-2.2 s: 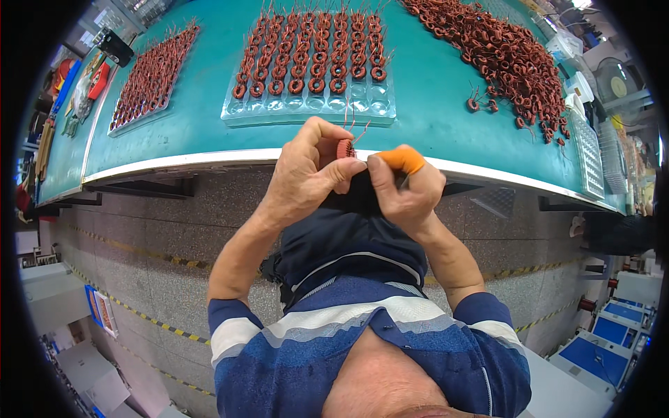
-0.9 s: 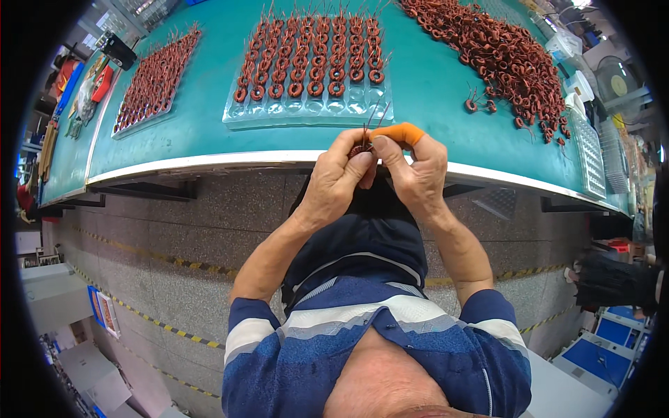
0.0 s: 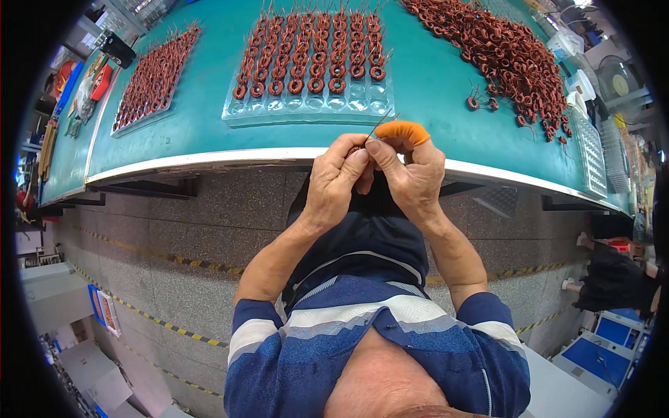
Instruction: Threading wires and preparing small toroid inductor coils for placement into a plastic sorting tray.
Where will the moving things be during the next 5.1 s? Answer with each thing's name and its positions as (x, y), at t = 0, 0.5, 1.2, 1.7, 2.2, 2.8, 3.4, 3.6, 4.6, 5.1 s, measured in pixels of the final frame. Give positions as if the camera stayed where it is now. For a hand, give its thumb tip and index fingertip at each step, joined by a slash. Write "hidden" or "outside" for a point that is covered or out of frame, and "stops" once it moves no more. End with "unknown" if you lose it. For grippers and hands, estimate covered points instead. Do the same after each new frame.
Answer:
copper-wound toroid coil: (358, 150) (357, 148) (350, 150) (350, 149) (349, 82) (348, 82) (348, 82) (348, 82) (354, 79) (355, 86)
copper-wound toroid coil: (473, 102) (473, 102) (473, 102) (473, 102) (473, 102) (473, 102) hidden hidden (460, 100) (424, 100)
left hand: (365, 149)/(376, 145) (359, 143)/(372, 143) (352, 147)/(367, 142) (360, 148)/(367, 137) (353, 155)/(351, 131) (422, 257)/(471, 238) (402, 389)/(453, 379) (379, 150)/(391, 134) (365, 110)/(368, 94) (399, 110)/(397, 101)
right hand: (369, 144)/(379, 131) (379, 133)/(378, 139) (375, 125)/(369, 137) (368, 136)/(374, 123) (367, 66)/(366, 63) (380, 61)/(383, 53) (468, 102)/(476, 91) (450, 92)/(460, 79) (464, 96)/(473, 80) (430, 115)/(433, 96)

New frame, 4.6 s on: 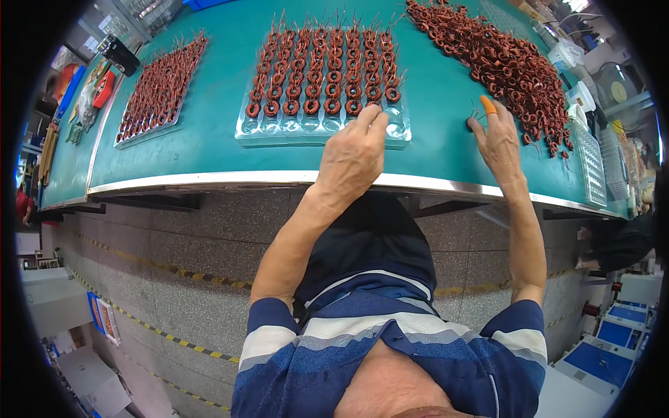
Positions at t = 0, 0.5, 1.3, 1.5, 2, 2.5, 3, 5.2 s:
copper-wound toroid coil: (471, 123) (440, 126) (399, 149) (396, 152) (390, 157) (371, 155) (377, 157) (381, 174)
left hand: (382, 134)/(385, 118) (416, 136)/(412, 125) (409, 148)/(409, 147) (410, 155)/(410, 144) (401, 166)/(405, 156) (381, 156)/(387, 149) (389, 168)/(387, 150) (381, 176)/(386, 161)
right hand: (474, 119)/(483, 102) (444, 139)/(447, 121) (422, 140)/(420, 129) (422, 139)/(412, 136) (425, 158)/(432, 150) (417, 150)/(406, 147) (407, 169)/(404, 166) (405, 166)/(399, 173)

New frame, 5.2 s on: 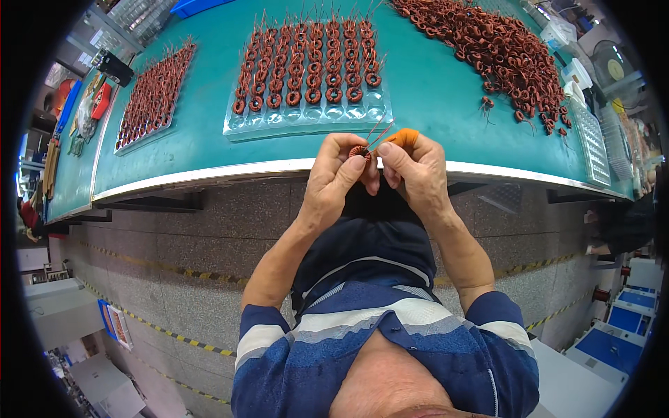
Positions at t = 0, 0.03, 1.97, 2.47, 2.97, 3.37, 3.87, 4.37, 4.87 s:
copper-wound toroid coil: (360, 155) (359, 154) (374, 94) stops
copper-wound toroid coil: (487, 102) (487, 102) (473, 101) (370, 142) (377, 155) (386, 165) (370, 153) (353, 150) (365, 151)
left hand: (360, 156)/(365, 141) (361, 154)/(366, 139) (342, 175)/(346, 165) (368, 137)/(379, 136) (380, 150)/(391, 149) (396, 174)/(397, 148) (379, 161)/(382, 145) (364, 158)/(368, 139) (376, 159)/(377, 140)
right hand: (385, 145)/(380, 153) (383, 146)/(380, 153) (470, 102)/(474, 94) (395, 130)/(404, 88) (397, 156)/(400, 140) (397, 146)/(393, 148) (413, 144)/(406, 153) (418, 152)/(409, 137) (422, 129)/(398, 143)

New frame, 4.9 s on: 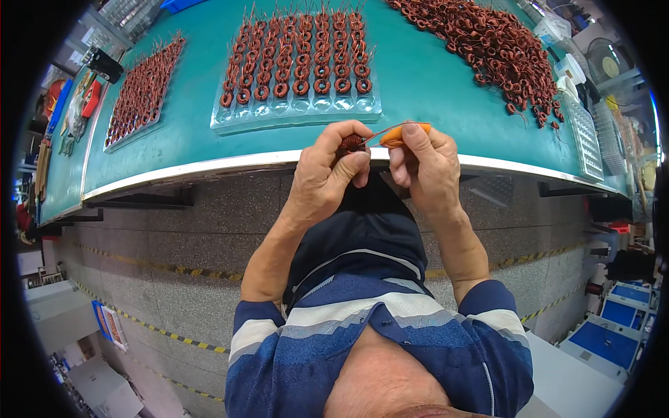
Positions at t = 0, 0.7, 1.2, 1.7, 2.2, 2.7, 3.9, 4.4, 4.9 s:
copper-wound toroid coil: (353, 145) (354, 169) (352, 156) (351, 162) (349, 175) (346, 166) (335, 106) (367, 105) (303, 52)
left hand: (365, 153)/(366, 134) (360, 169)/(365, 157) (361, 160)/(362, 153) (360, 160)/(359, 152) (353, 192)/(359, 163) (346, 171)/(354, 151) (334, 103)/(330, 97) (365, 100)/(361, 97) (228, 112)/(214, 103)
right hand: (413, 122)/(387, 137) (391, 143)/(389, 154) (398, 135)/(384, 139) (376, 152)/(373, 159) (368, 153)/(366, 163) (375, 153)/(375, 154) (445, 113)/(451, 104) (445, 118)/(448, 111) (413, 93)/(407, 88)

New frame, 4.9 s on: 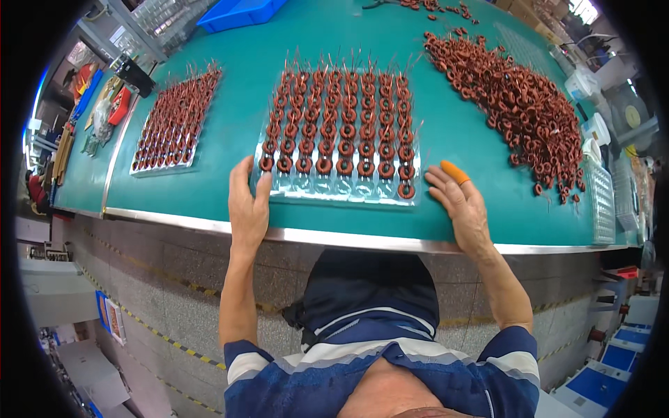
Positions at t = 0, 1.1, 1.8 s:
clear plastic tray of coils: (339, 136) (296, 104) (300, 82)
left hand: (267, 173)/(251, 157) (238, 140)/(222, 131) (345, 94)/(338, 69)
right hand: (451, 180)/(443, 165) (445, 48)/(447, 47) (445, 55)/(441, 49)

